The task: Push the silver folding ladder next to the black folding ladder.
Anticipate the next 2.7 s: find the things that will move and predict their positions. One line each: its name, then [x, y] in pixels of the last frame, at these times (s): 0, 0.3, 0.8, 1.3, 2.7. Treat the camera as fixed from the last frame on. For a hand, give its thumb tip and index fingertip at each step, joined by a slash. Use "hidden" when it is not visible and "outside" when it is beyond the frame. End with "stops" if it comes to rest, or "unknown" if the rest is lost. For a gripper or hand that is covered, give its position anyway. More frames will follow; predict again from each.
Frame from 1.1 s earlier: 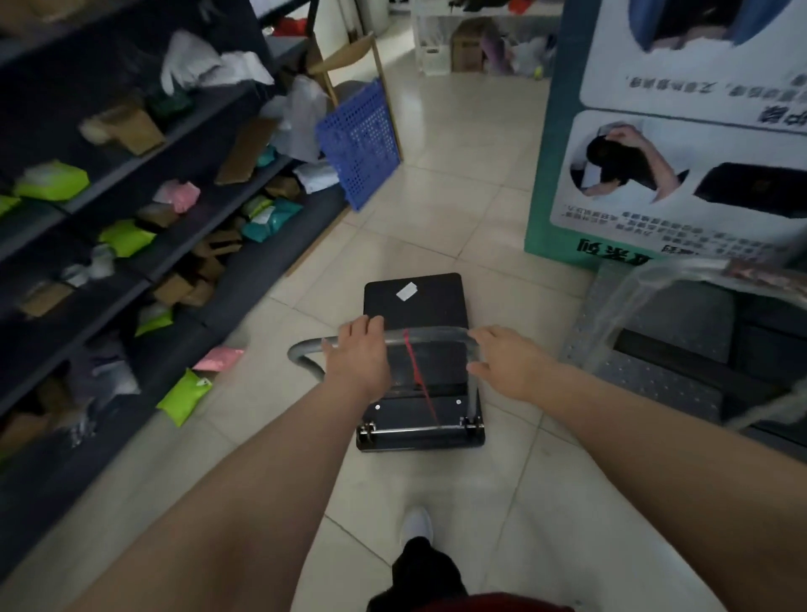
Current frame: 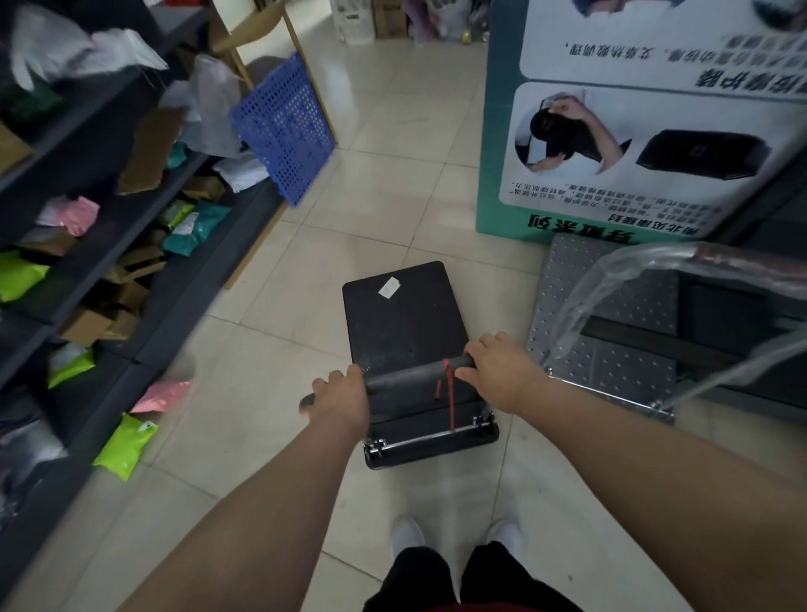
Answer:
black folding platform cart: [414, 360] [453, 348] [444, 281] [464, 241] [463, 233]
left hand: [356, 408]/[353, 384] [391, 379]/[391, 361] [381, 297]/[385, 287] [413, 248]/[419, 238] [461, 213]/[460, 209]
right hand: [457, 365]/[470, 354] [495, 354]/[506, 345] [475, 294]/[491, 293] [502, 255]/[515, 257] [521, 227]/[532, 224]

